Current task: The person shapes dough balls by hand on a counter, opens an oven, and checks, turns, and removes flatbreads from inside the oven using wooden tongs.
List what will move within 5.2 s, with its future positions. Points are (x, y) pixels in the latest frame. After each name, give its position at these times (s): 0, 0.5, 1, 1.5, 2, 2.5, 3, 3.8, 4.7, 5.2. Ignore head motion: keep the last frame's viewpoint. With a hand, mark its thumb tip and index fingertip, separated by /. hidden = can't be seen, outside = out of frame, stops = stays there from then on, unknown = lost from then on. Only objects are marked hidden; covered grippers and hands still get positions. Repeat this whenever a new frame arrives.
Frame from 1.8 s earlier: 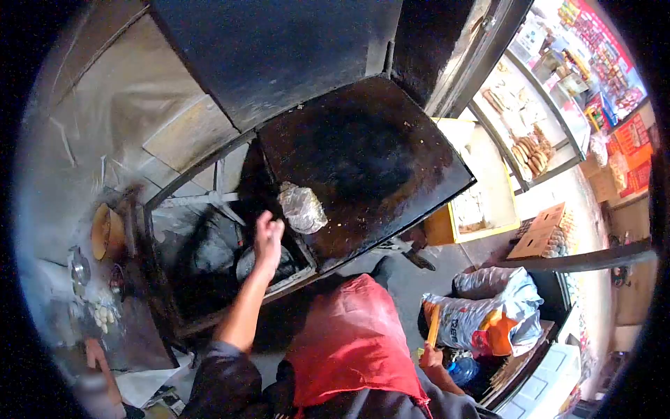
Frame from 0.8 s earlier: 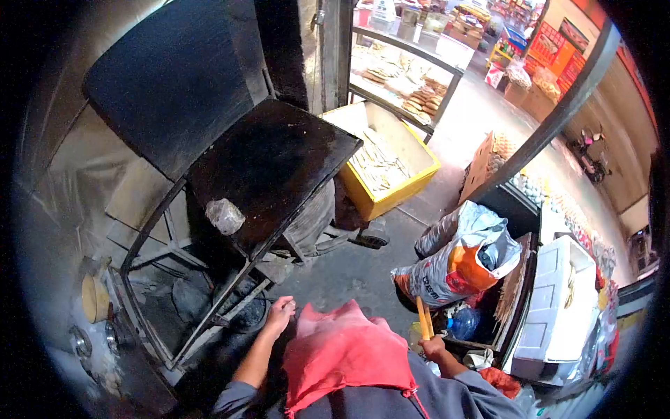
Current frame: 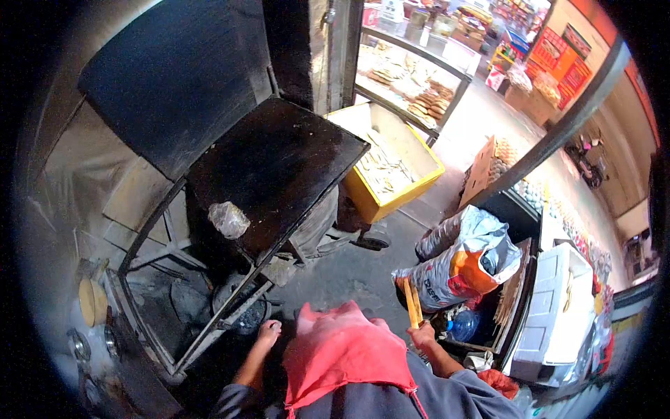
wooden tongs: (412, 304) (400, 294) (406, 305) (402, 302) (399, 299) (398, 302) (399, 301) (400, 301) (433, 339) (432, 325)
left hand: (278, 324)/(279, 324) (276, 329)/(275, 329) (282, 329)/(281, 328) (280, 329)/(279, 329) (280, 326)/(280, 326) (284, 329)/(281, 334) (283, 334)/(281, 330) (278, 333)/(280, 328) (330, 285)/(329, 287) (323, 302)/(326, 296)
right hand: (408, 331)/(419, 326) (398, 323)/(411, 315) (403, 333)/(414, 329) (399, 329)/(410, 325) (399, 325)/(408, 321) (397, 329)/(408, 324) (398, 328)/(409, 325) (398, 328)/(408, 325) (421, 356)/(425, 361) (424, 343)/(429, 345)

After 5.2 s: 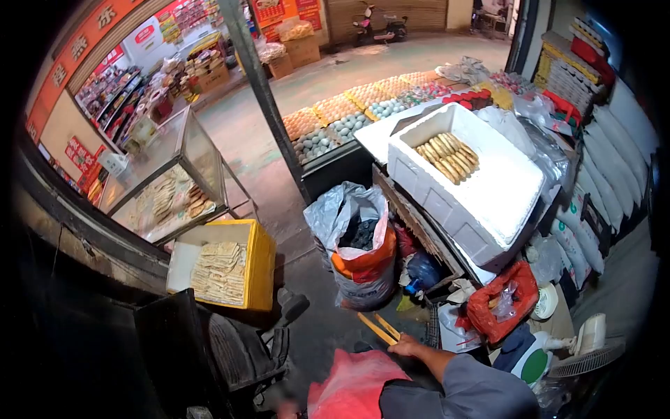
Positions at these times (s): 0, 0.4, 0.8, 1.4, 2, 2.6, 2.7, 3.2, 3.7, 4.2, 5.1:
wooden tongs: (379, 329) (369, 333) (344, 366) (330, 385) (358, 376) (352, 381) (351, 382) (343, 378) (344, 383) (346, 388) (346, 381)
left hand: (292, 403)/(291, 397) (299, 415)/(300, 413) outside outside outside outside outside outside stops
right hand: (388, 349)/(401, 338) (379, 356)/(391, 345) (362, 385)/(374, 373) (349, 403)/(359, 385) (375, 396)/(385, 385) (369, 402)/(379, 389) (368, 402)/(378, 388) (361, 397)/(369, 383) (361, 402)/(371, 387) (361, 408)/(372, 393) (364, 400)/(374, 386)

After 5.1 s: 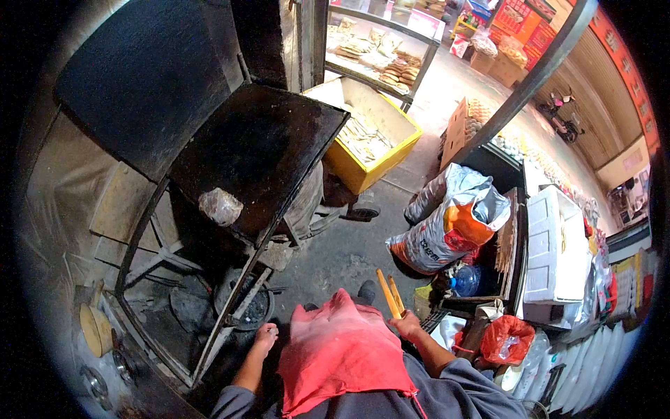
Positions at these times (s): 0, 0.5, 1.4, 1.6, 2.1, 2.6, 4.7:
left hand: (275, 330)/(277, 327) (276, 329)/(276, 326) (274, 326)/(276, 325) (275, 327)/(277, 326) (276, 327)/(277, 325) (271, 319)/(272, 320) (242, 296)/(233, 291)

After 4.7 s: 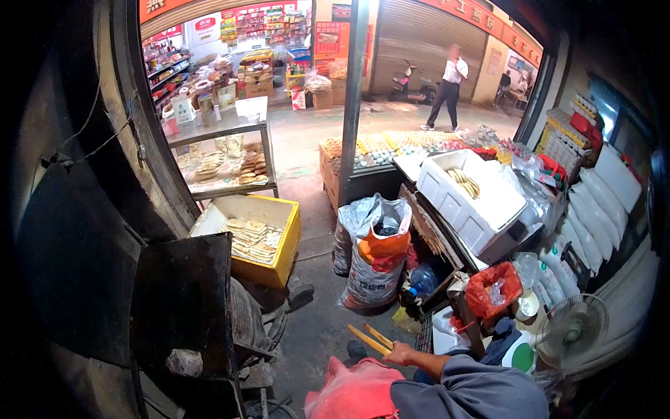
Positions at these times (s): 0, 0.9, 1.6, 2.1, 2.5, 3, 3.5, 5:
wooden tongs: (371, 339) (366, 339) (355, 302) (327, 313) (316, 355) (266, 329) (224, 320) (374, 288)
black metal oven lid with wrapped handle: (184, 306) (184, 306) (184, 306) (184, 306) (184, 309) (182, 329) (187, 381) hidden
left hand: (249, 418)/outside (251, 418)/outside (245, 402)/(226, 407) (191, 358)/(176, 348) (185, 357)/(177, 355) (182, 377)/(179, 376) outside (139, 165)/(144, 174)
right hand: (382, 360)/(394, 350) (379, 359)/(391, 349) (372, 319)/(379, 313) (339, 333)/(350, 325) (325, 376)/(339, 369) (269, 357)/(285, 348) (228, 343)/(242, 334) (377, 299)/(380, 304)

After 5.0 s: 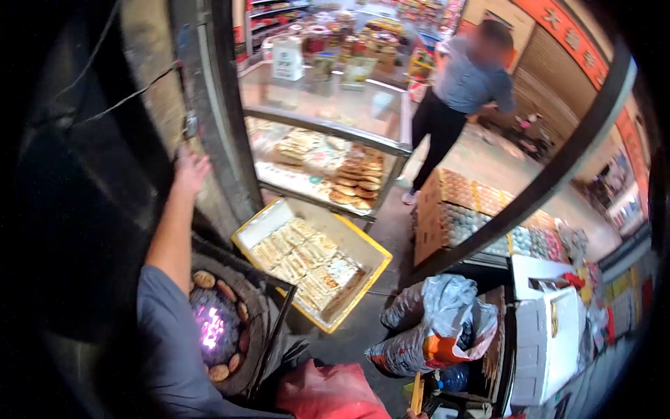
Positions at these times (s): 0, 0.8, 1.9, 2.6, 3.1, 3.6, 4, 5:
wooden tongs: (417, 395) (408, 362) (229, 306) (203, 291) (178, 293) (207, 291) (210, 293) (196, 291)
oval flatbread: (203, 279) (203, 279) (203, 279) (203, 279) (203, 279) (203, 279) (196, 287) (184, 297)
oval flatbread: (226, 290) (226, 290) (212, 300) stops
left hand: (183, 143)/(192, 151) (190, 142)/(194, 141) outside outside outside outside outside outside
right hand: (413, 408)/(412, 412) (404, 385)/(409, 385) (253, 316)/(251, 296) (214, 300)/(218, 293) (192, 297)/(196, 296) (215, 301)/(223, 282) (222, 309)/(229, 299) (208, 284)/(205, 273)

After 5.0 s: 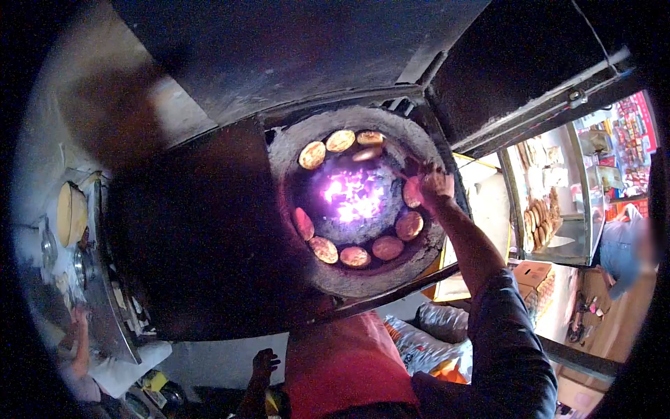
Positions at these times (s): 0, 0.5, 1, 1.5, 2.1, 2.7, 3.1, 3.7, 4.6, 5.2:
wooden tongs: (399, 168) (389, 161) (397, 163) (427, 181) (429, 196) (432, 203) (421, 237) (433, 227) (393, 250) (419, 246)
oval flatbread: (367, 153) (361, 146) (374, 157) (397, 153) stops
left hand: (268, 352)/(271, 351) (272, 358)/(275, 358) (275, 355)/(277, 354) (274, 348)/(276, 348) (273, 342)/(274, 339) (275, 344)/(277, 341) stops
right hand: (425, 180)/(428, 166) (416, 169)/(422, 160) (415, 177)/(421, 162) (438, 200)/(453, 185) (447, 198)/(444, 187) (438, 230)/(450, 209) (444, 237)/(443, 226) (446, 244)/(454, 234) (417, 257)/(418, 245) (432, 252)/(443, 266)

